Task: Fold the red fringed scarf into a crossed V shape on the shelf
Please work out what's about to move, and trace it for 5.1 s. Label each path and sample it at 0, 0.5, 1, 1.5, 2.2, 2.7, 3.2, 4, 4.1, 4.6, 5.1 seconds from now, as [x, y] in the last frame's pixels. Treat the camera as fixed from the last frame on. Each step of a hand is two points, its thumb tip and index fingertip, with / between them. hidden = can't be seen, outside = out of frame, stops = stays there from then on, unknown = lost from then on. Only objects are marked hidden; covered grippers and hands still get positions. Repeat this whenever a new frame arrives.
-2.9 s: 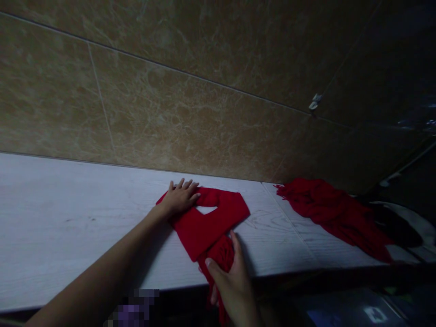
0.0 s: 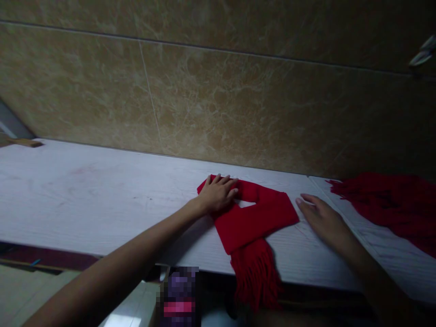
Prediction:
red fringed scarf: [249, 227] [249, 227] [249, 227] [246, 209] [261, 193] [253, 205] [251, 208] stops
left hand: [237, 191]/[237, 182] [237, 187]/[236, 177] [239, 186]/[242, 180] [217, 168]/[211, 178] [215, 148]/[209, 159] [220, 167]/[218, 167] [235, 183]/[237, 178] [246, 172]/[241, 176] [246, 172]/[240, 177] [247, 176]/[240, 179] [244, 177]/[243, 175]
right hand: [296, 201]/[296, 198] [272, 183]/[271, 178] [259, 185]/[254, 177] [278, 177]/[276, 186] [308, 157]/[301, 171] [283, 171]/[280, 176] [266, 187]/[260, 180] [252, 170]/[252, 177] [252, 171]/[253, 179] [251, 176]/[256, 184] [254, 176]/[255, 180]

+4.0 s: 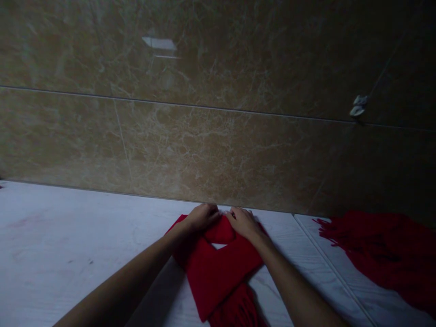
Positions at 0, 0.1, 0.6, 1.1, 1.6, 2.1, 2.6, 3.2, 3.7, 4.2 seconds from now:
red fringed scarf: [219, 265] [220, 266] [220, 268] [219, 271] [218, 275] stops
left hand: [220, 214]/[216, 219] [220, 213]/[215, 219] [221, 218]/[215, 221] [218, 220]/[219, 217] [219, 235]/[223, 220] [215, 236]/[219, 220] [219, 229]/[224, 218] [210, 224]/[214, 215] [212, 230]/[214, 214] [201, 229]/[206, 215]
right hand: [227, 212]/[228, 219] [227, 213]/[229, 222] [226, 218]/[233, 228] [229, 219]/[232, 223] [216, 236]/[222, 217] [225, 237]/[229, 218] [222, 229]/[223, 214] [213, 230]/[218, 214] [215, 228]/[219, 208] [232, 231]/[232, 217]

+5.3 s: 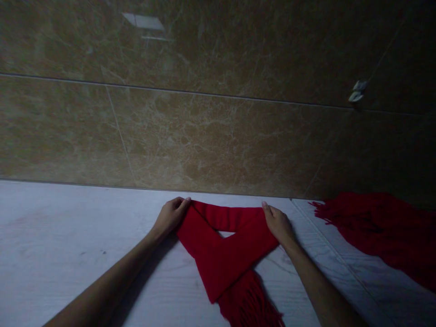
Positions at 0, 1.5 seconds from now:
red fringed scarf: [227, 255] [229, 236]
left hand: [192, 198]/[189, 209] [200, 220]/[208, 213]
right hand: [264, 203]/[261, 217] [247, 217]/[246, 207]

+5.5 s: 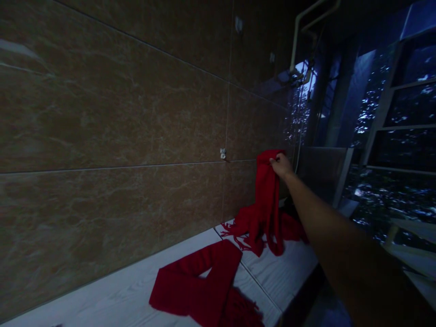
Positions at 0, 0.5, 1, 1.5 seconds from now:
red fringed scarf: hidden hidden [178, 161] outside

